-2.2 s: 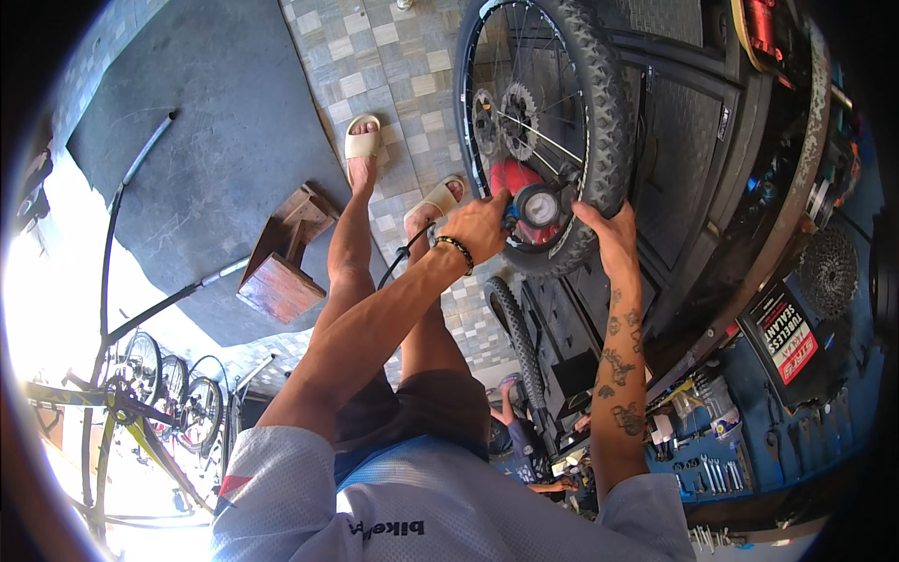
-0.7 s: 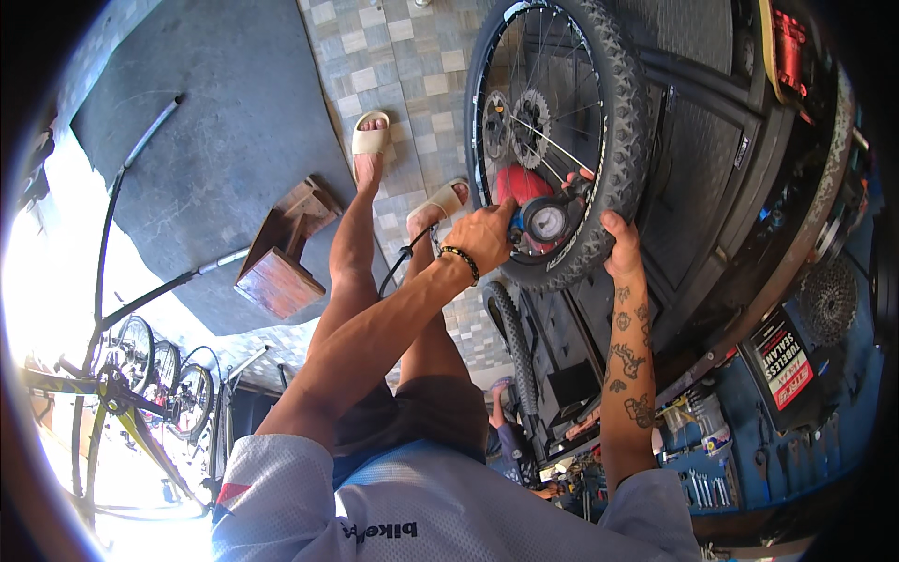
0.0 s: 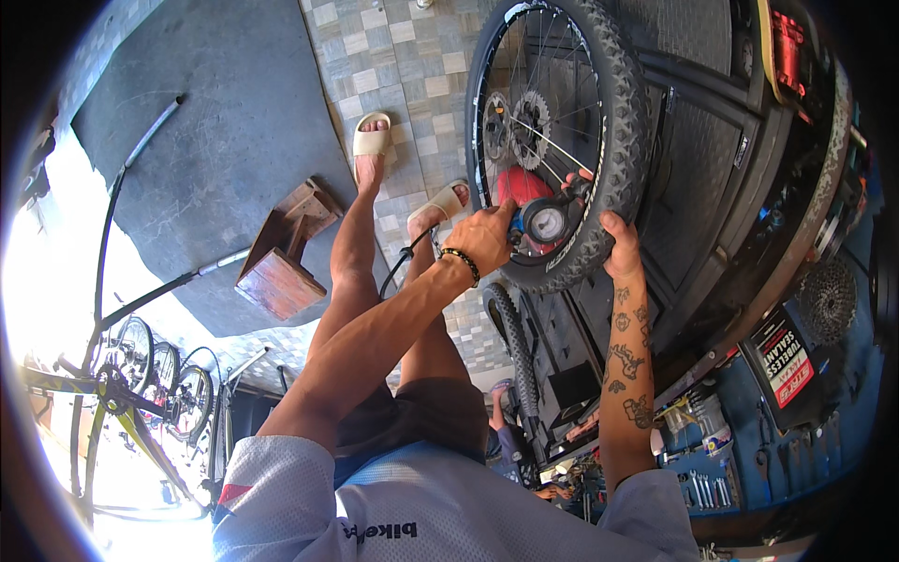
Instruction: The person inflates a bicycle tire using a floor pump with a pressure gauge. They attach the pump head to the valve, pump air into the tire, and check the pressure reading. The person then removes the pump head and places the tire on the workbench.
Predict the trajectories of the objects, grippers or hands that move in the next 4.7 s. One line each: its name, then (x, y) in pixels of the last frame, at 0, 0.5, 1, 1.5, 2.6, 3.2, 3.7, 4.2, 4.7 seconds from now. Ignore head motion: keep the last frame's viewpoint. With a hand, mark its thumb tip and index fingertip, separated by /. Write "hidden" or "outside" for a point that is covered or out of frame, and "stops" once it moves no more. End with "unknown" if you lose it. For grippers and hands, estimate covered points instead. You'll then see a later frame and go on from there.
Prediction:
bicycle wheel with knobby black tire: (558, 139) (558, 142) (561, 146) (560, 141) (560, 144) (561, 138) (563, 146) (566, 150) (568, 155)
right hand: (605, 214)/(584, 173) (607, 213)/(584, 172) (602, 218)/(584, 176) (605, 223)/(583, 180) (608, 226)/(585, 182) (610, 220)/(586, 177) (605, 226)/(584, 182) (598, 226)/(582, 181) (599, 233)/(584, 187)

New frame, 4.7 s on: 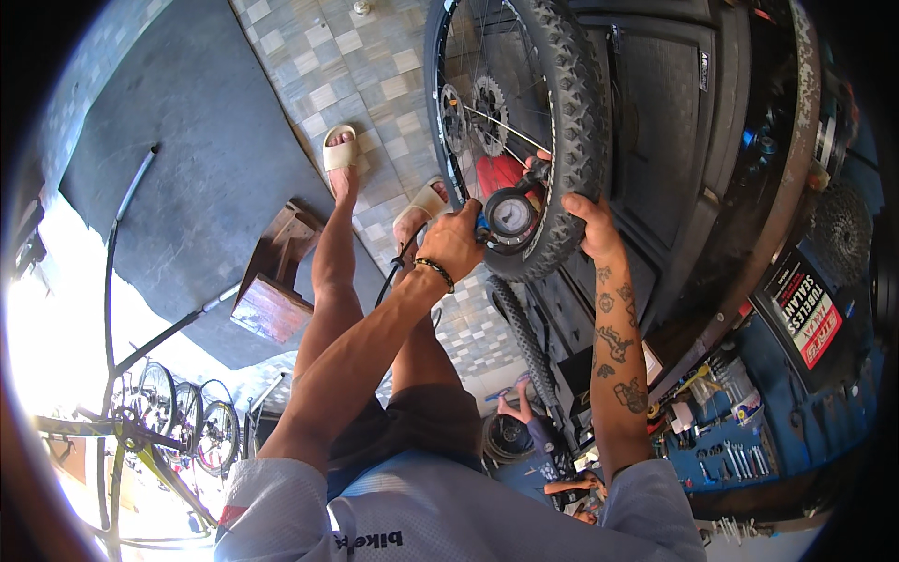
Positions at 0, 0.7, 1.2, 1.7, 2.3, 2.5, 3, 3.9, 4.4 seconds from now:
bicycle wheel with knobby black tire: (517, 124) (516, 124) (515, 123) (514, 124) (514, 128) (516, 128) (523, 122) (515, 143) (471, 165)
tire inflator with pressure gauge and hose: (508, 215) (518, 218) (518, 217) (516, 216) (512, 216) (511, 216) (373, 274) (620, 345) (620, 345)
left hand: (474, 239)/(472, 211) (478, 241)/(478, 211) (476, 242)/(478, 211) (478, 241)/(475, 210) (484, 237)/(475, 210) (479, 237)/(469, 211) (410, 274)/(400, 257) (580, 346)/(598, 325) (370, 178)/(383, 173)
right hand: (566, 199)/(544, 155) (574, 201)/(558, 164) (573, 200)/(555, 159) (571, 199)/(551, 155) (566, 200)/(546, 157) (563, 199)/(544, 162) (524, 191)/(518, 170) (479, 198)/(482, 186) (401, 216)/(417, 192)

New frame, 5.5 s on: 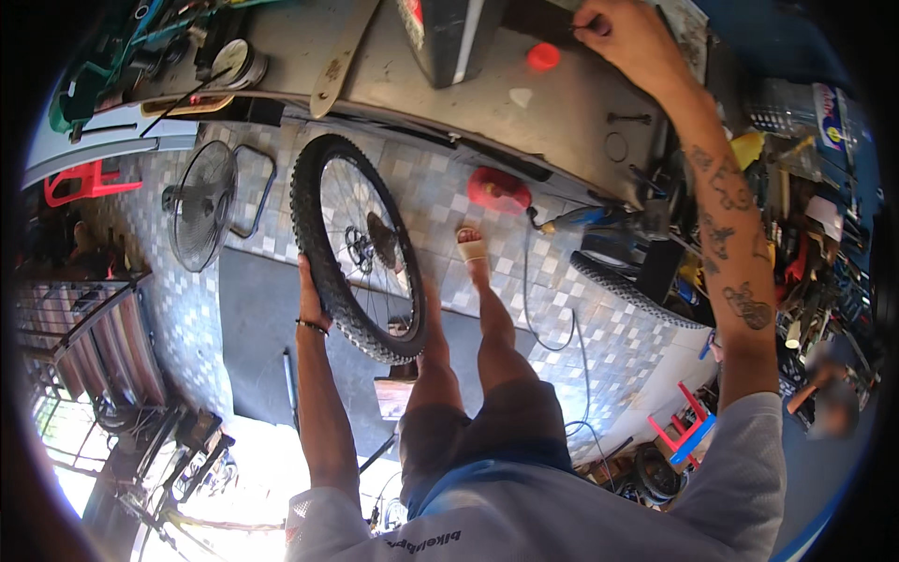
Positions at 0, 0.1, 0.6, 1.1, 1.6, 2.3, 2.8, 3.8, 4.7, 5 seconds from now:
bicycle wheel with knobby black tire: (360, 249) (357, 246) (353, 249) (353, 250) (340, 246) (339, 246) stops
tiny valve core: (576, 27) (580, 23) (463, 165) (380, 287) (315, 264) (316, 268) (318, 264) (315, 270) stops
left hand: (297, 257)/(333, 261) (292, 255)/(332, 262) (302, 260)/(335, 270) (303, 257)/(334, 266) (270, 244)/(307, 257) (270, 248)/(308, 260) (276, 246)/(314, 261) (318, 270)/(280, 267) (315, 280)/(281, 269) (314, 281)/(281, 271)
right hand: (582, 31)/(585, 23) (589, 28)/(593, 20) (658, 74)/(661, 57) (378, 291)/(379, 285) (322, 262)/(318, 262) (320, 265)/(316, 267) (321, 267)/(316, 274) (318, 270)/(315, 278) (310, 278)/(311, 285) (313, 279)/(315, 286)

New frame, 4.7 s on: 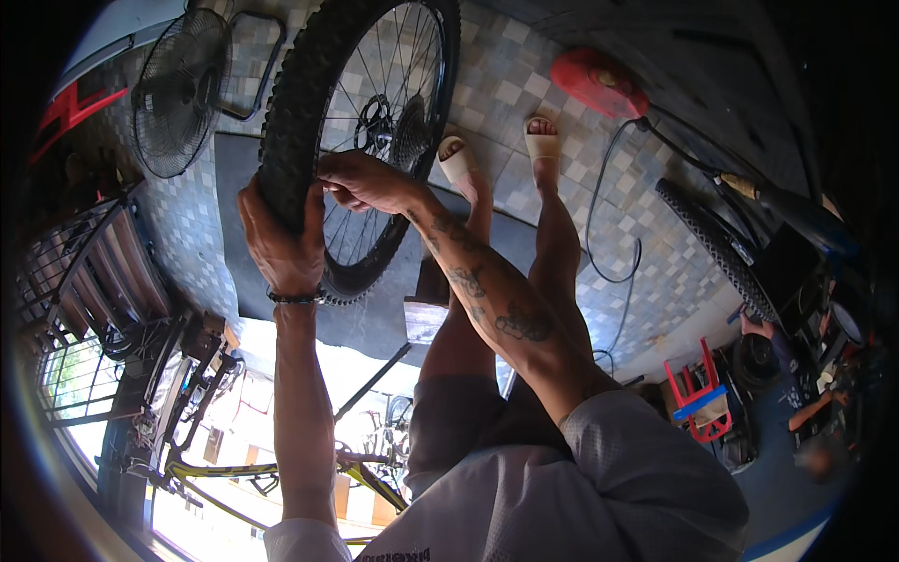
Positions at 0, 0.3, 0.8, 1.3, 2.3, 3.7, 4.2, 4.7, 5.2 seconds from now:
bicycle wheel with knobby black tire: (365, 133) (362, 137) (361, 136) (359, 139) (378, 134) (351, 132) (348, 136) (337, 158) (343, 159)
small black valve core tool: hidden hidden hidden hidden hidden (311, 164) (305, 159) (292, 143) (296, 135)
left hand: (320, 184)/(263, 170) (318, 187)/(263, 173) (308, 189)/(250, 163) (304, 188)/(249, 163) (338, 195)/(290, 173) (259, 137)/(258, 101) (249, 126)/(254, 101) (238, 132)/(226, 92) (245, 106)/(255, 92)

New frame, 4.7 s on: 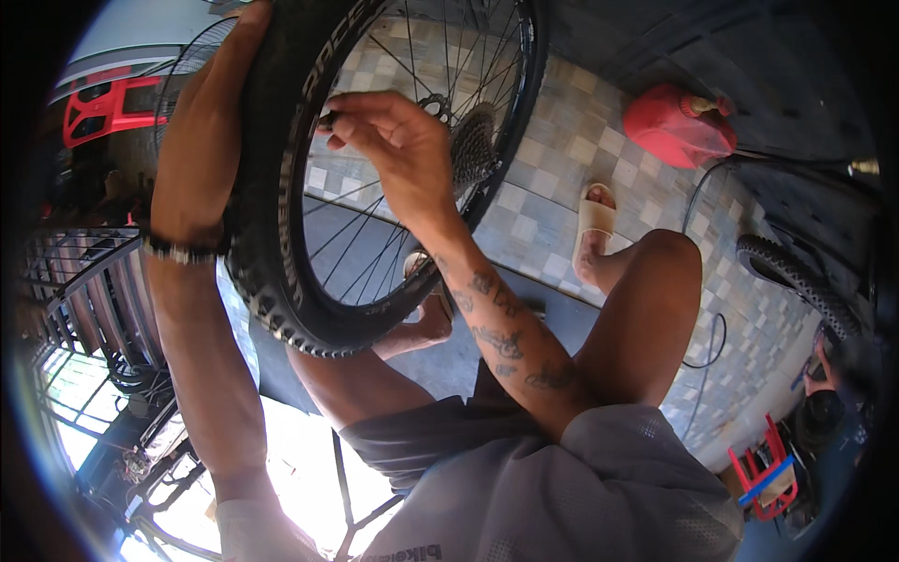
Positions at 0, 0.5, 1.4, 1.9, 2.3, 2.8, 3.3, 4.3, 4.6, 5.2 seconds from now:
bicycle wheel with knobby black tire: (393, 148) (403, 158) (412, 142) (418, 142) (417, 144) (415, 147) (414, 152) (411, 159) (411, 151) (408, 150)
left hand: (251, 58)/(254, 16) (273, 7)/(292, 39) (269, 8)/(283, 45) (267, 6)/(291, 45) (271, 9)/(285, 44) (274, 1)/(290, 40) (297, 3)/(289, 30) (279, 11)/(284, 38) outside/(286, 27) (283, 5)/(296, 20)
right hand: (336, 125)/(331, 106) (344, 129)/(342, 106) (335, 119)/(324, 113) (334, 129)/(338, 108) (333, 119)/(311, 127) (335, 102)/(312, 133) (341, 122)/(316, 126) (325, 131)/(315, 123) (324, 119)/(310, 116) (347, 123)/(344, 102)

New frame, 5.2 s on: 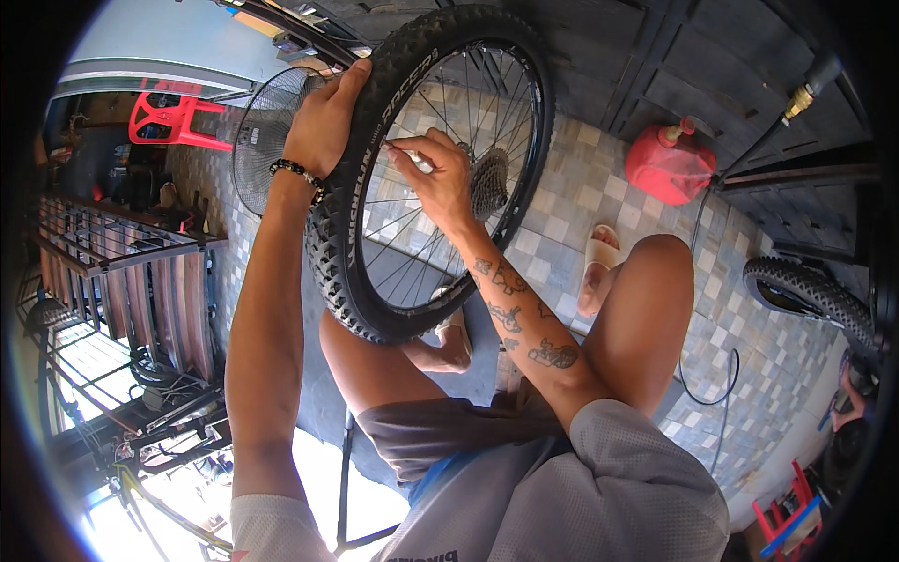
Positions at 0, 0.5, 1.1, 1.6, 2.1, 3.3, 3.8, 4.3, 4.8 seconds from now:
bicycle wheel with knobby black tire: (433, 174) (432, 176) (441, 180) (442, 188) (441, 224) (451, 253) stops
left hand: (359, 69)/(363, 80) (359, 70)/(361, 80) (372, 70)/(369, 90) (390, 74)/(368, 88) (387, 127)/(358, 120) (362, 220)/(411, 217) (351, 225)/(407, 208) stops

